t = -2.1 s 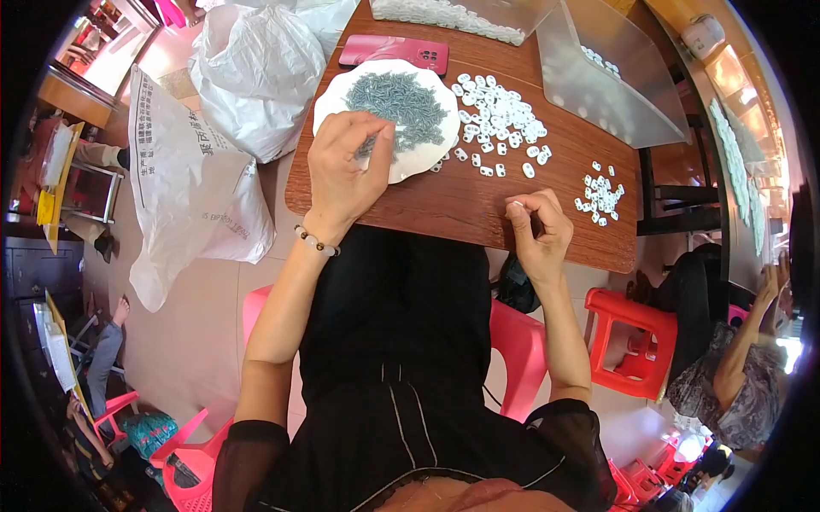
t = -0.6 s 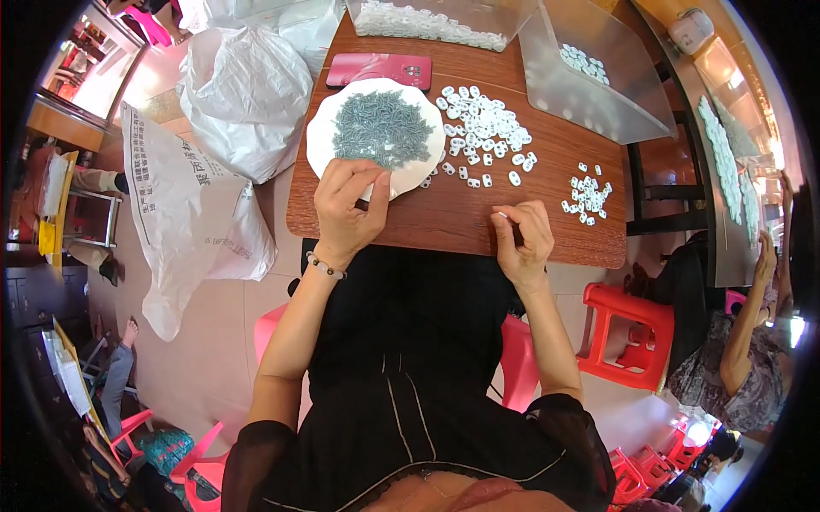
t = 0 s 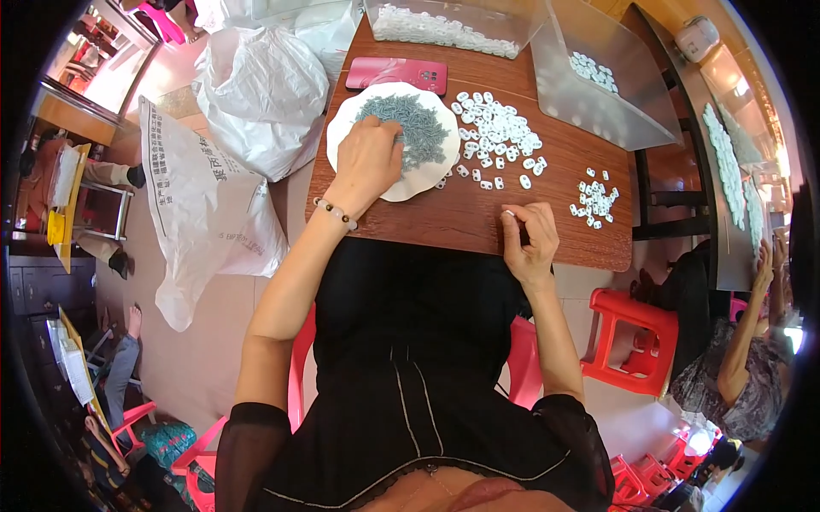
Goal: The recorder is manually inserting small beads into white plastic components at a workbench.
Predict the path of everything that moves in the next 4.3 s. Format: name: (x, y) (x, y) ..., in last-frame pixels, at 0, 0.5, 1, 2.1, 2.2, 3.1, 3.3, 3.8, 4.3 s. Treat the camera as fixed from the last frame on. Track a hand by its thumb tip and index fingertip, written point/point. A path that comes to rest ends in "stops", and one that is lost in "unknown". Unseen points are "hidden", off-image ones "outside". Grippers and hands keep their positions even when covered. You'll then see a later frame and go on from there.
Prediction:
small white plastic insert: (510, 212) (508, 212) (510, 212) hidden hidden hidden (438, 140) (462, 171) (473, 191)
tiny gray metal spring: hidden hidden hidden hidden hidden hidden hidden (456, 165) (470, 185)
left hand: (398, 143)/(396, 135) (410, 143)/(403, 139) (404, 130)/(402, 131) (415, 144)/(414, 139) (416, 145)/(416, 142) (391, 132)/(397, 139) (407, 137)/(413, 146) (451, 162)/(458, 172) (466, 177)/(464, 189)
right hand: (508, 213)/(511, 208) (504, 214)/(508, 209) (505, 214)/(510, 209) (435, 144)/(426, 148) (433, 141)/(426, 149) (423, 138)/(423, 120) (436, 149)/(440, 139) (471, 177)/(467, 175) (480, 190)/(480, 196)

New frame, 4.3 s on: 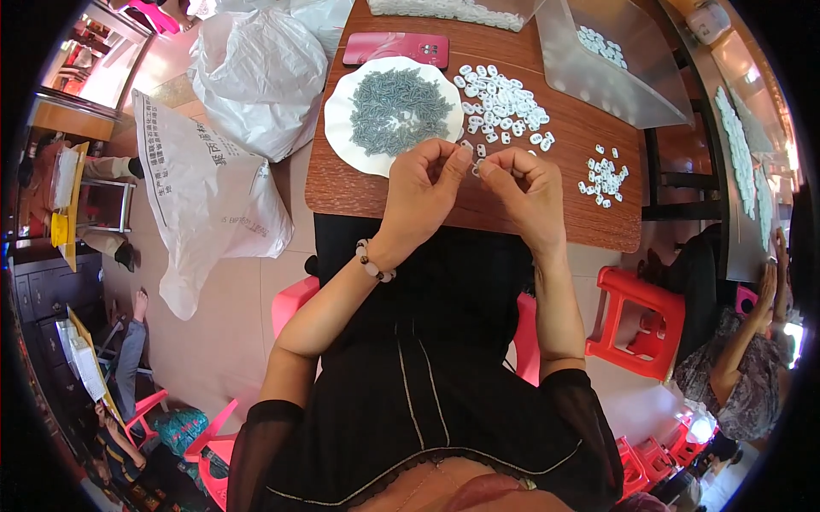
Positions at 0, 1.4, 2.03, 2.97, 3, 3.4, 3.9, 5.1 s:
small white plastic insert: (477, 168) (497, 173) (498, 179) (536, 188) (539, 189) (557, 203) (544, 199) (519, 201)
white oval plastic shell: (532, 157) (532, 157) (532, 157) (532, 157) (532, 157) (536, 162) (524, 167) (511, 185)
tiny gray metal spring: (473, 161) (493, 166) (495, 175) (532, 181) (535, 181) (556, 195) (541, 191) (516, 194)
left hand: (469, 153)/(467, 166) (485, 159)/(488, 169) (492, 167)/(492, 175) (497, 164)/(497, 155) (500, 162)/(499, 152) (533, 166)/(528, 154) (520, 156)/(525, 171) (508, 177)/(515, 188)
right hand: (484, 167)/(484, 173) (506, 171)/(500, 178) (504, 176)/(501, 183) (543, 189)/(536, 195) (548, 190)/(540, 196) (565, 205)/(558, 210) (553, 199)/(548, 206) (527, 197)/(525, 210)

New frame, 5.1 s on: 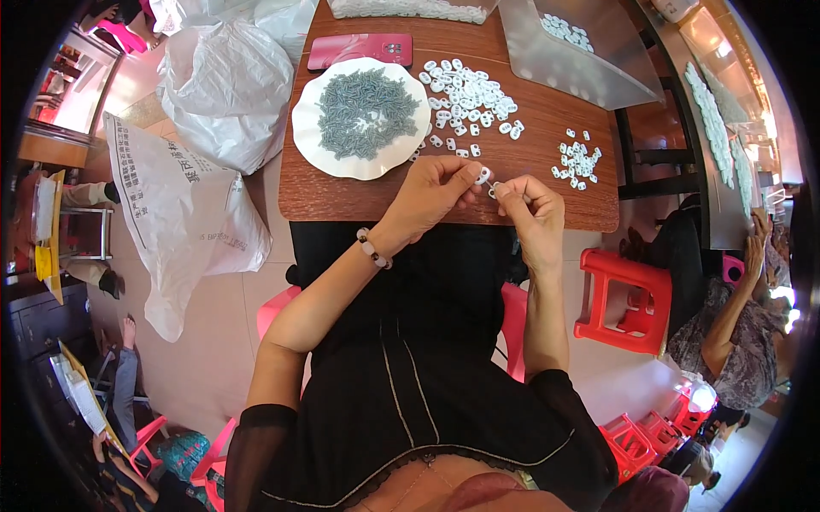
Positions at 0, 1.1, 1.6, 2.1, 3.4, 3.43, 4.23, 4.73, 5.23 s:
small white plastic insert: (493, 191) (487, 190) (485, 193) (487, 198) (494, 203) (494, 203) (499, 207) stops
white oval plastic shell: (483, 175) (488, 183) (486, 186) (489, 192) (497, 197) (497, 197) (500, 201) stops
left hand: (479, 168)/(488, 179) (484, 175)/(489, 187) (480, 178)/(488, 192) (480, 182)/(489, 196) (486, 186)/(491, 217) (486, 185)/(491, 217) (492, 195)/(494, 224) (492, 201)/(495, 227) (492, 203)/(497, 230)
right hand: (500, 187)/(500, 200) (495, 188)/(495, 202) (495, 194)/(493, 196) (499, 200)/(500, 197) (500, 207)/(490, 183) (500, 207)/(490, 182) (505, 212)/(485, 186) (505, 216)/(484, 193) (506, 218)/(484, 194)

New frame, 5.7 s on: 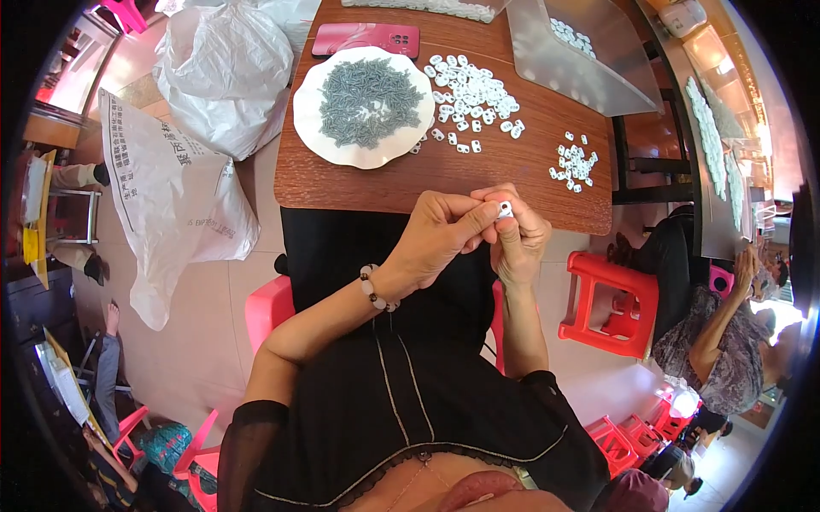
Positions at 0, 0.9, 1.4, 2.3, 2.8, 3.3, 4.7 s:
small white plastic insert: (504, 212) (500, 195) (501, 198) (611, 51) hidden hidden hidden
white oval plastic shell: (505, 209) (501, 193) (502, 196) (611, 51) hidden hidden hidden
left hand: (493, 208)/(495, 233) (491, 188)/(496, 216) (492, 193)/(493, 222) (457, 170)/(459, 197) (456, 173)/(457, 199) (455, 176)/(457, 200) (379, 113)/(371, 111)
right hand: (507, 221)/(485, 195) (511, 201)/(488, 171) (508, 204)/(484, 183) (605, 48)/(611, 46) (594, 73)/(599, 67) (474, 156)/(473, 141) (470, 165)/(474, 150)

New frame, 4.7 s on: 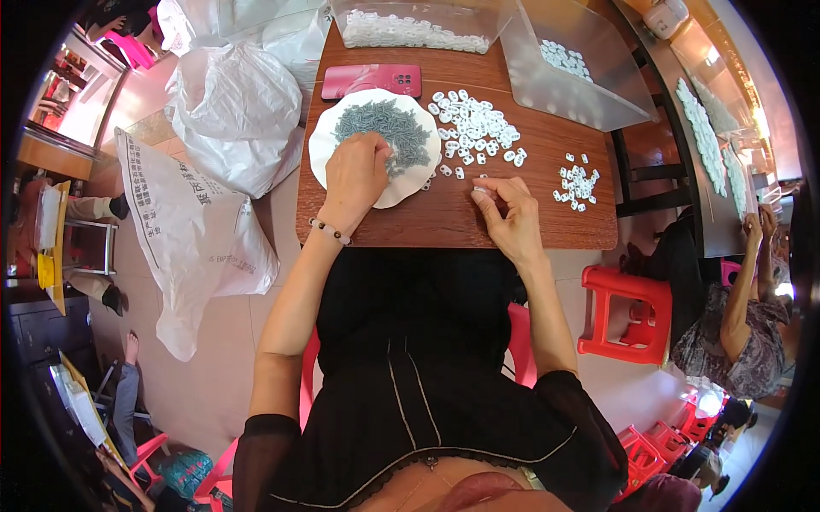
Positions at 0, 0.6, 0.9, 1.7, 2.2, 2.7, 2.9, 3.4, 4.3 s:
left hand: (389, 153)/(381, 151) (392, 151)/(388, 151) (393, 151)/(389, 148) (406, 152)/(400, 148) (405, 140)/(408, 143) (416, 156)/(417, 153) (421, 161)/(420, 158) (427, 163)/(424, 163) (406, 154)/(404, 160)
right hand: (478, 197)/(480, 182) (466, 193)/(468, 190) (458, 192)/(460, 189) (456, 197)/(457, 193) (445, 182)/(446, 175) (428, 167)/(422, 169) (433, 168)/(426, 170) (443, 167)/(439, 169) (417, 169)/(418, 171)

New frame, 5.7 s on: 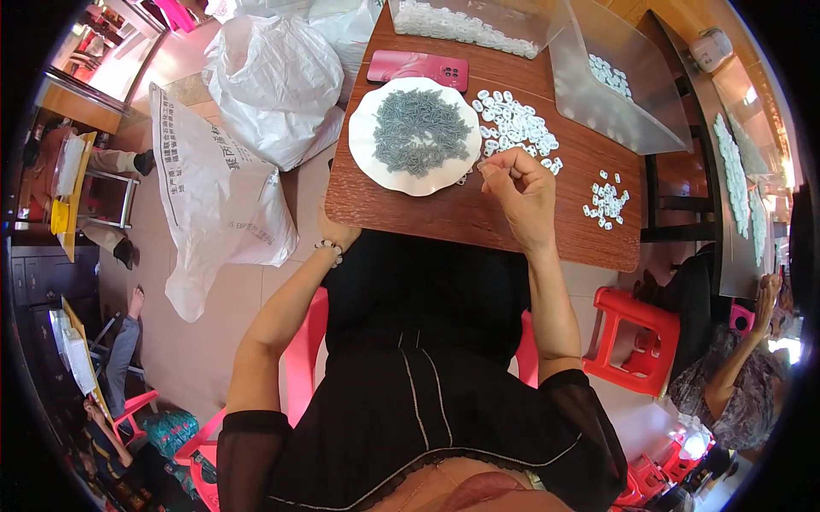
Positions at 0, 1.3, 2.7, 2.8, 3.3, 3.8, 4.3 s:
tiny gray metal spring: (477, 165) (510, 194) hidden hidden (506, 218) (504, 218) hidden
left hand: (358, 206)/(353, 192) (483, 203)/(483, 203) (504, 207)/(506, 210) stops
right hand: (485, 168)/(484, 171) (515, 203)/(519, 204) (522, 211)/(521, 204) (523, 211)/(522, 204) (518, 215)/(520, 209) (517, 213)/(517, 202) (517, 219)/(512, 224)

